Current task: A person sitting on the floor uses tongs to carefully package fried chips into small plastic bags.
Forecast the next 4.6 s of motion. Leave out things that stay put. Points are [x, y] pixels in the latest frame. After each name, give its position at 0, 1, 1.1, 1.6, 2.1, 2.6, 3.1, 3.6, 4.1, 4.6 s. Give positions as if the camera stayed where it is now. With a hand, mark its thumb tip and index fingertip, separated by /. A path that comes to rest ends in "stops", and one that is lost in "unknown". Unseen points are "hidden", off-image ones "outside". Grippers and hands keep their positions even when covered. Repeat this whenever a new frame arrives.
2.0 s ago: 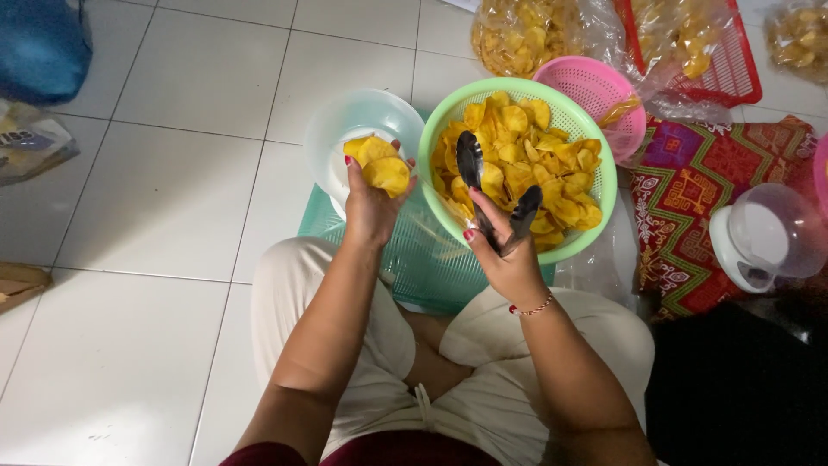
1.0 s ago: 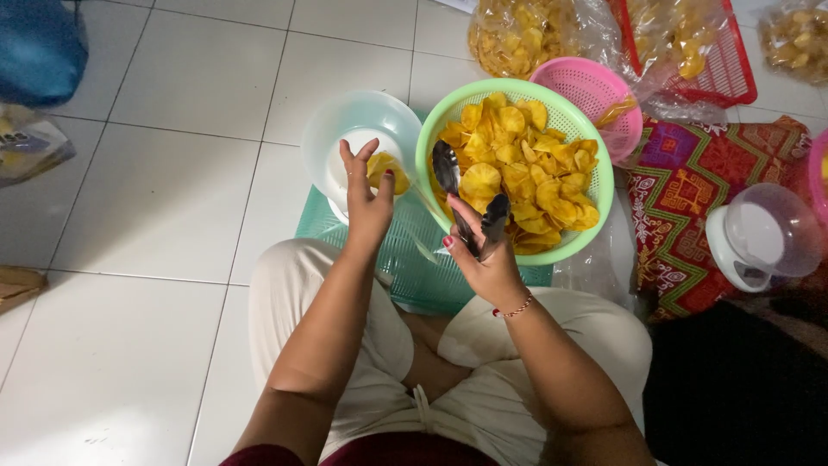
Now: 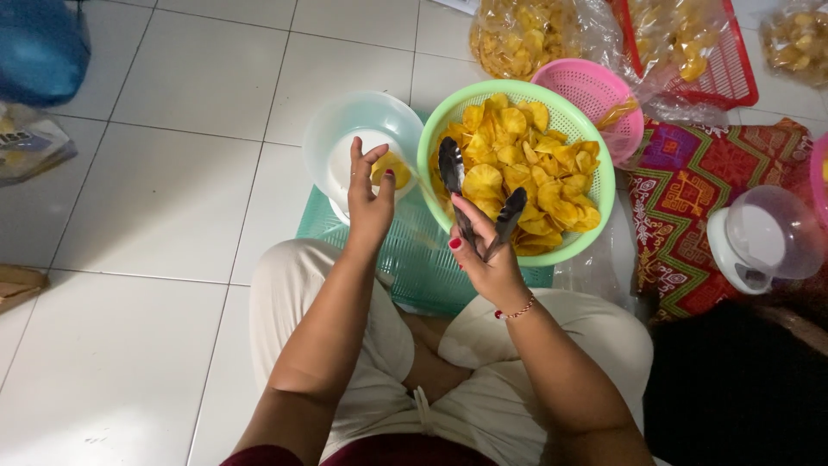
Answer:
metal tongs: [480, 208] [473, 210] [473, 210] [535, 180] [549, 206] [557, 197] [559, 200] [562, 197] [570, 196] [553, 185]
left hand: [391, 178]/[387, 146] [389, 175]/[388, 145] [390, 175]/[388, 145] [419, 195]/[414, 164] [448, 251]/[430, 197] [430, 224]/[424, 194] [435, 241]/[438, 223] [426, 222]/[433, 218] [418, 217]/[427, 195] [417, 216]/[426, 195]
right hand: [453, 239]/[456, 197] [448, 242]/[450, 199] [447, 242]/[450, 199] [536, 198]/[555, 169] [543, 233]/[583, 199] [560, 219]/[580, 198] [554, 231]/[587, 195] [559, 224]/[592, 190] [576, 221]/[602, 187] [535, 202]/[569, 161]

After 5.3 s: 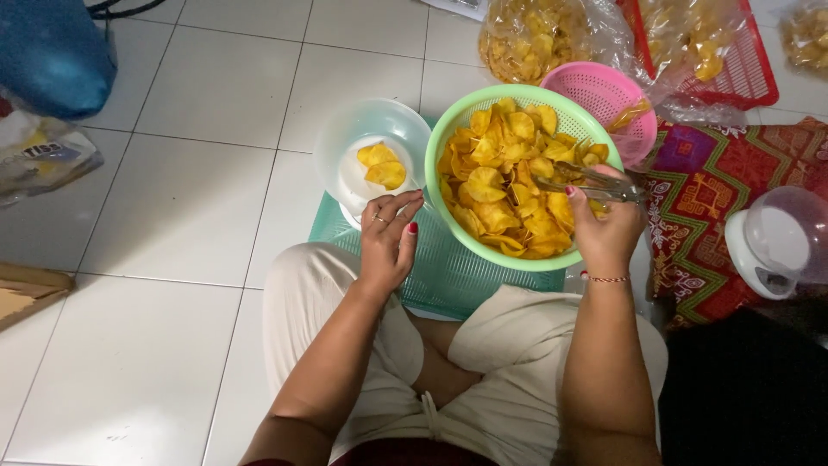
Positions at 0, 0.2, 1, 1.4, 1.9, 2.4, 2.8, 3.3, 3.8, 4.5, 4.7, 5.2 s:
metal tongs: [590, 185] [592, 185] [563, 189] [537, 192] [592, 185] [615, 189] [571, 178] [545, 176] [591, 159] [547, 188] stops
left hand: [412, 221]/[425, 199] [411, 222]/[425, 199] [409, 221]/[426, 201] [412, 221]/[426, 201] [415, 220]/[430, 206] stops
right hand: [566, 191]/[594, 169] [572, 190]/[594, 171] [534, 200]/[574, 167] [510, 200]/[552, 167] [566, 193]/[596, 165] [585, 187]/[603, 170] [576, 187]/[600, 166] [532, 213]/[556, 204] [610, 205]/[599, 208] [540, 223]/[565, 233] [547, 223]/[568, 239] [546, 228]/[569, 223]

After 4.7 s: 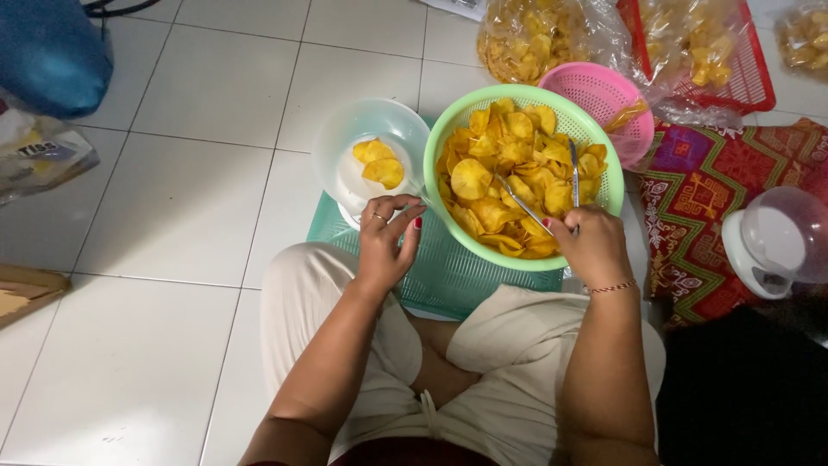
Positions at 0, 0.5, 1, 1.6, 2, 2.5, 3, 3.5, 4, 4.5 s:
metal tongs: [550, 197] [549, 194] [542, 202] [548, 193] [564, 201] [573, 191] [563, 200] [576, 195] [583, 190] [572, 193]
right hand: [546, 223]/[568, 239] [546, 228]/[569, 224] [540, 222]/[573, 203] [554, 217]/[571, 209] [573, 222]/[579, 219] [582, 215]/[589, 206] [574, 224]/[583, 220] [587, 220]/[591, 209] [591, 214]/[597, 204] [582, 217]/[586, 209]

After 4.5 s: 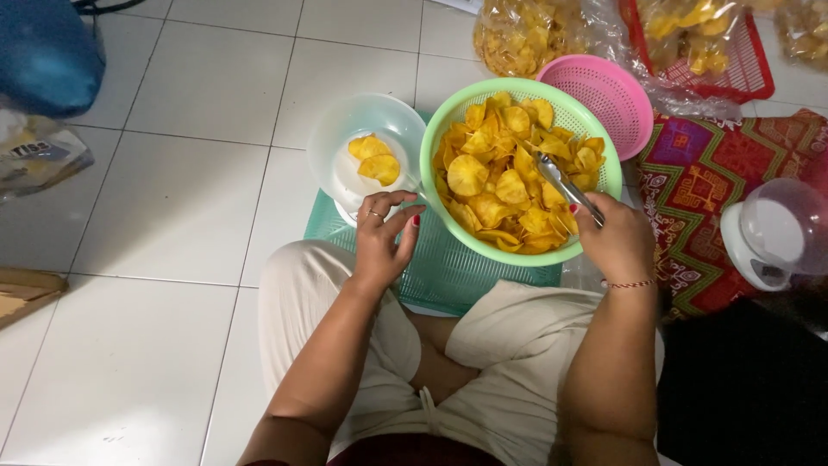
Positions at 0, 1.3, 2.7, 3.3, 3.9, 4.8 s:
metal tongs: [569, 189] [570, 192] [481, 234] [478, 231] [466, 225] [510, 217]
small yellow fried chip: hidden hidden [424, 221] [425, 215] [421, 201] [405, 191]
left hand: [416, 217]/[425, 212] [414, 225]/[415, 201] stops
right hand: [579, 213]/[583, 204] [581, 217]/[588, 198] [510, 256]/[501, 229] [504, 254]/[497, 228] [489, 249]/[492, 220] [530, 249]/[536, 212]

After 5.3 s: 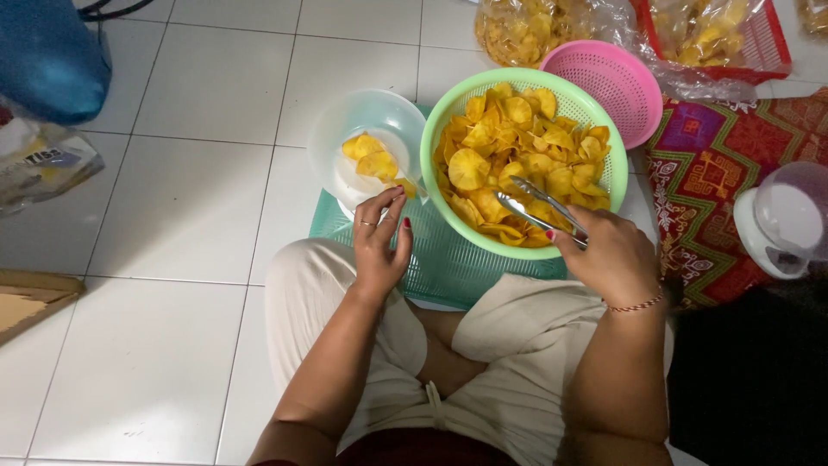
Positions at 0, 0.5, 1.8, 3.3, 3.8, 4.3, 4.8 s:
metal tongs: [541, 211] [520, 190] [490, 239] [467, 212] [460, 215] [454, 215] [447, 215]
small yellow fried chip: [404, 188] [403, 186] [404, 187] [395, 171] hidden hidden hidden
large round fried chip: [468, 168] [462, 166] [425, 223] [414, 182] [408, 184] [403, 185] [401, 188]
left hand: [406, 216]/[407, 192] [405, 216]/[407, 194] [411, 220]/[411, 196] [412, 206]/[380, 171] [423, 216]/[410, 223] [407, 212]/[410, 226] [417, 217]/[409, 228]
right hand: [558, 236]/[572, 212] [537, 214]/[546, 190] [524, 250]/[508, 241] [486, 235]/[487, 226] [481, 231]/[482, 229] [472, 238]/[478, 226] [459, 238]/[469, 221]

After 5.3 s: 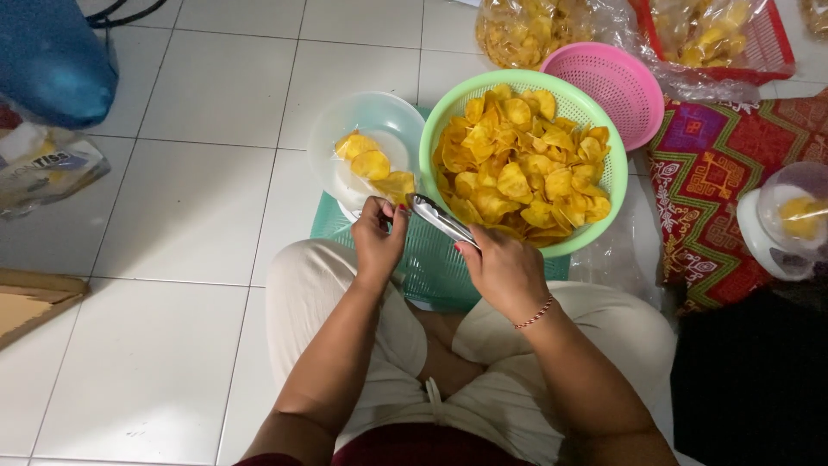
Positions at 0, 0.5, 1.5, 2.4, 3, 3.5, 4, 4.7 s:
metal tongs: [445, 221] [448, 217] [445, 227] [426, 220] [431, 218] [430, 223] [418, 218] [429, 204]
large round fried chip: [397, 186] [400, 184] [394, 191] [388, 183] [383, 182] [376, 180] [384, 185] [378, 169]
left hand: [401, 208]/[393, 219] [411, 212]/[398, 223] [392, 208]/[387, 217] [392, 209]/[386, 201] [390, 209]/[378, 194] [381, 210]/[359, 184] [390, 225]/[368, 186] [390, 219]/[385, 195]
right hand: [459, 245]/[470, 225] [458, 241]/[470, 222] [460, 250]/[469, 235] [439, 246]/[454, 221] [446, 242]/[460, 214] [459, 245]/[461, 215] [436, 245]/[448, 218] [443, 234]/[453, 205]

